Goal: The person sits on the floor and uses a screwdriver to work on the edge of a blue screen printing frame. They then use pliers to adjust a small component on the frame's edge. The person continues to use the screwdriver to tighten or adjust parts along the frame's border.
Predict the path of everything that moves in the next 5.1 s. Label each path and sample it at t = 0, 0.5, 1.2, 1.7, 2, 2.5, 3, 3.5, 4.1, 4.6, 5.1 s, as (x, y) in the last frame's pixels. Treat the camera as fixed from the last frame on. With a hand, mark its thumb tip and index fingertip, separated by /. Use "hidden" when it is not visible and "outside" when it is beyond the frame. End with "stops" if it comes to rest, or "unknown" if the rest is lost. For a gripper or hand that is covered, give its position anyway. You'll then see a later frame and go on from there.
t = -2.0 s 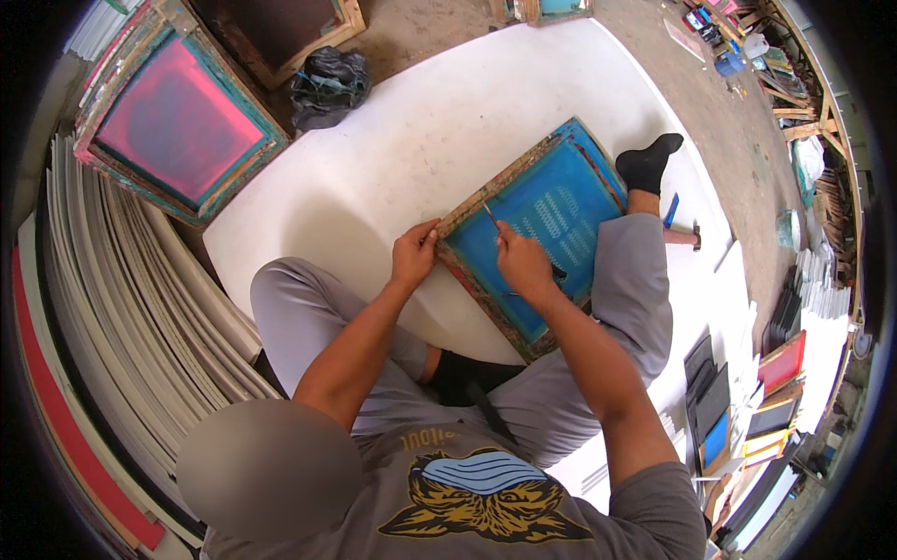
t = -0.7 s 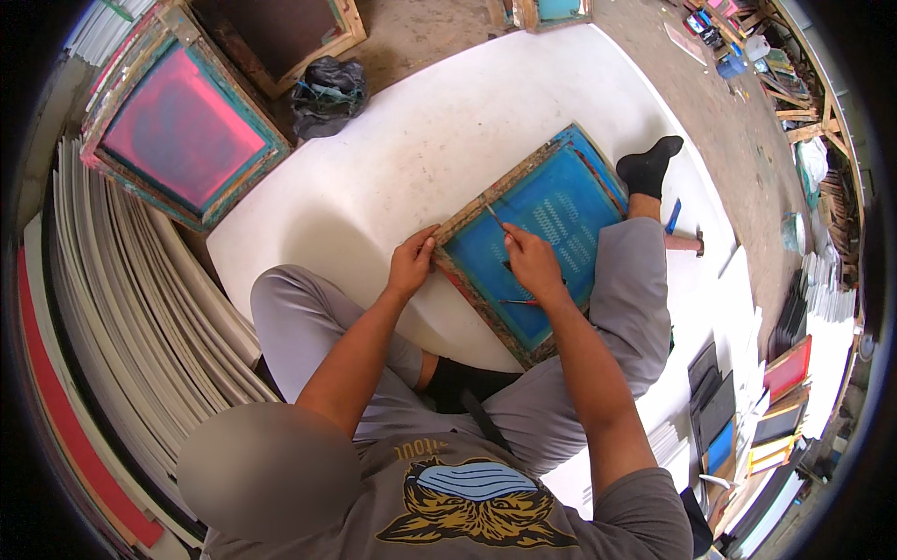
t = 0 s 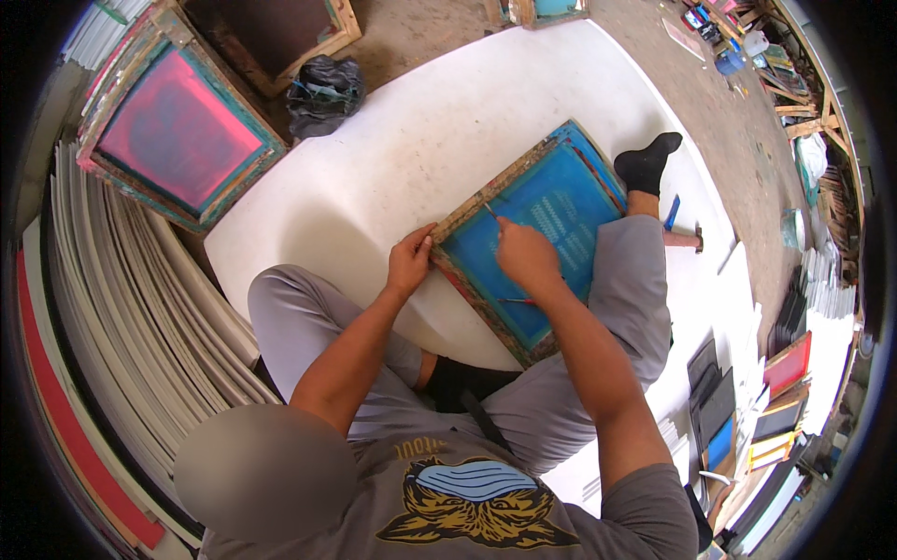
red-handled screwdriver: (503, 228) (506, 233) (511, 227) (508, 226) (510, 228) (520, 223) (517, 223) (517, 223) (515, 230) (521, 221) (522, 219)
left hand: (430, 235)/(434, 221) (431, 235)/(435, 222) (430, 236)/(434, 224) (429, 237)/(434, 224) (429, 236)/(435, 224) (429, 237)/(434, 224) (432, 234)/(436, 224) (434, 235)/(437, 223) (432, 234)/(435, 222) (437, 225)/(434, 223) (471, 201)/(471, 201)
right hand: (505, 238)/(505, 225) (501, 238)/(502, 221) (512, 233)/(509, 222) (509, 232)/(508, 223) (510, 233)/(508, 218) (519, 223)/(516, 212) (519, 227)/(514, 218) (515, 225)/(512, 215) (518, 226)/(508, 220) (524, 224)/(520, 214) (522, 223)/(521, 214)

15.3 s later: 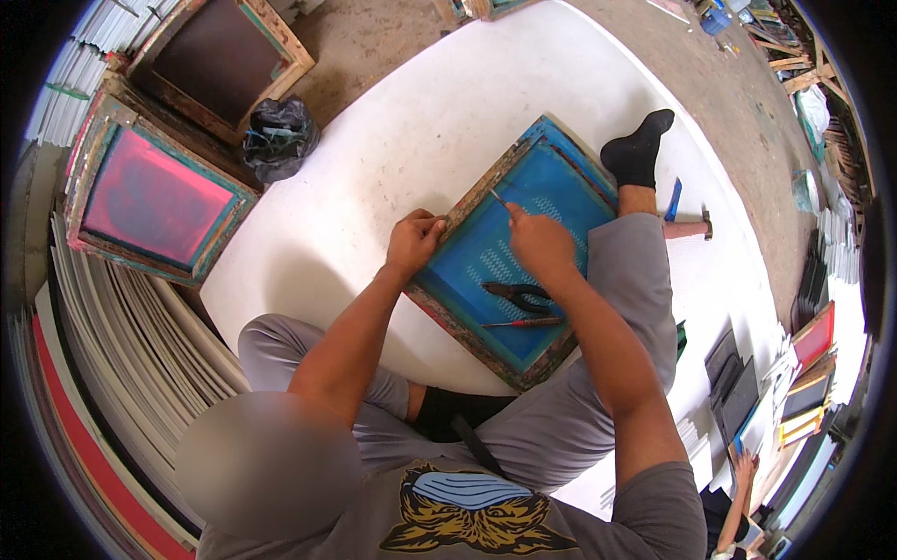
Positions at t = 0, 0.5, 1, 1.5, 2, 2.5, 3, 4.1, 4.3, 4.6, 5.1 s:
right hand: (514, 225)/(514, 214) (516, 218)/(510, 209) (523, 214)/(519, 204) (522, 213)/(521, 201) (520, 219)/(518, 203) (519, 214)/(516, 200) (519, 214)/(515, 198) (517, 223)/(518, 209) (516, 217)/(516, 201) (517, 218)/(512, 208) (520, 208)/(512, 203)

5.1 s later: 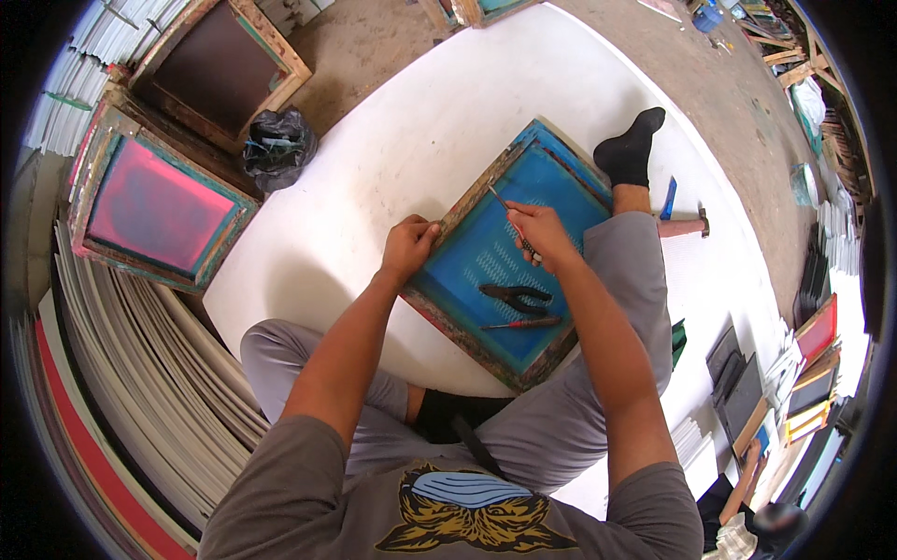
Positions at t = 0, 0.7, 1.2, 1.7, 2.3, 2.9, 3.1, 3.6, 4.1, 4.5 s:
red-handled screwdriver: (513, 220) (520, 212) (517, 209) (521, 218) (526, 204) (526, 206) (524, 215) (529, 201) stops
right hand: (515, 211)/(507, 207) (519, 215)/(516, 201) (517, 215)/(517, 200) (519, 210)/(512, 202) (524, 206)/(520, 193) (522, 206)/(519, 192) (523, 204)/(514, 198) (527, 202)/(525, 189) stops

